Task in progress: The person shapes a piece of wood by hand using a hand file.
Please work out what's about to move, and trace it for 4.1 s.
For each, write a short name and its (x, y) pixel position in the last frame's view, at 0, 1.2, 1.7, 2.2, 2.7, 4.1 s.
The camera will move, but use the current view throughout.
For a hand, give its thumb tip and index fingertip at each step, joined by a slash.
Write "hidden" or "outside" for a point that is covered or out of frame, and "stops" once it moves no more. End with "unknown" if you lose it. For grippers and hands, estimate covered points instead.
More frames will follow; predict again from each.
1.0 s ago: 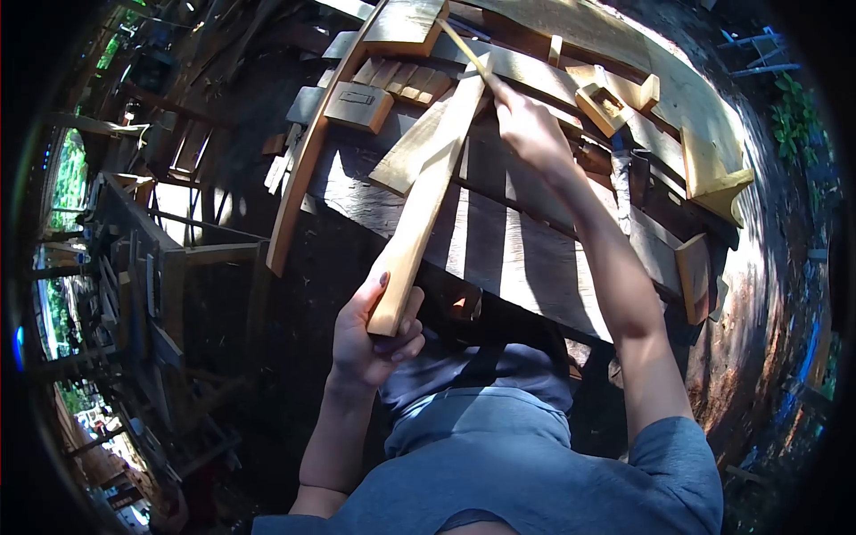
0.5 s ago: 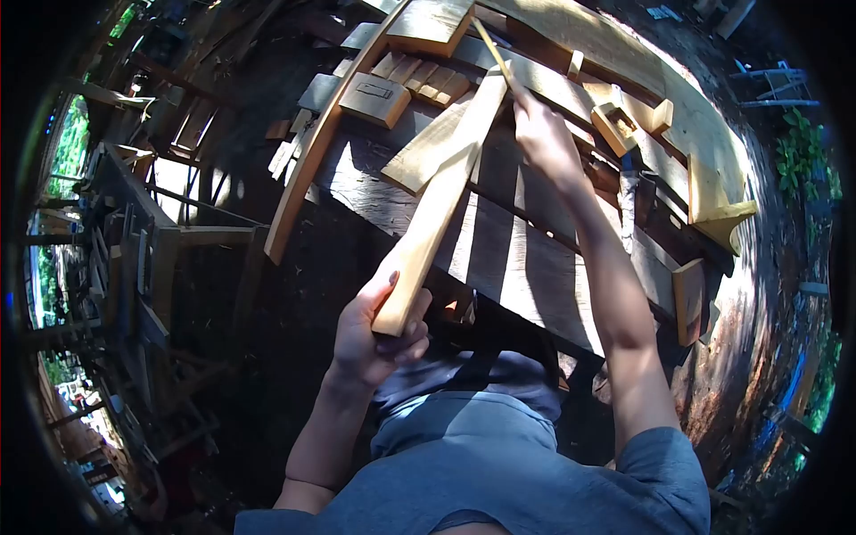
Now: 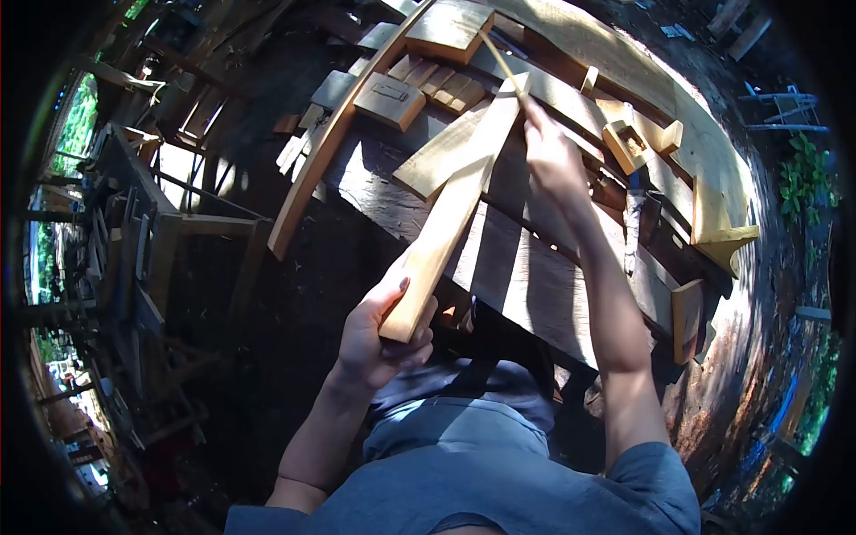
long pale wooden plank: (457, 201) (463, 203) (457, 198) (459, 191) (458, 189) (475, 214)
flat hand file: (508, 72) (504, 86) (498, 99) (516, 74) (506, 68) (528, 199)
left hand: (398, 276)/(432, 270) (396, 270)/(428, 277) (389, 275)/(399, 289) (388, 266)/(392, 294) (388, 265)/(385, 292) (423, 284)/(450, 276)
right hand: (529, 126)/(524, 108) (515, 145)/(506, 123) (507, 155)/(503, 134) (515, 123)/(514, 114) (503, 122)/(504, 98) (508, 207)/(529, 156)

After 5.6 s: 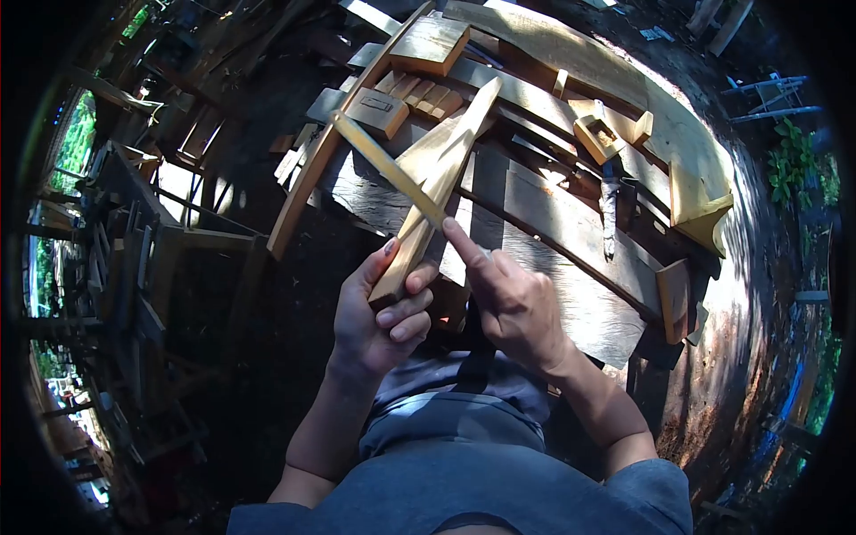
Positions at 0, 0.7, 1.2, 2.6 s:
flat hand file: (407, 186) (477, 100) (482, 90) (502, 77)
left hand: (390, 245)/(433, 239) (382, 251)/(420, 250) (381, 251)/(415, 250) (372, 246)/(412, 245)
right hand: (483, 269)/(459, 211) (502, 161)/(491, 146) (501, 145)/(492, 130) (507, 107)/(505, 95)

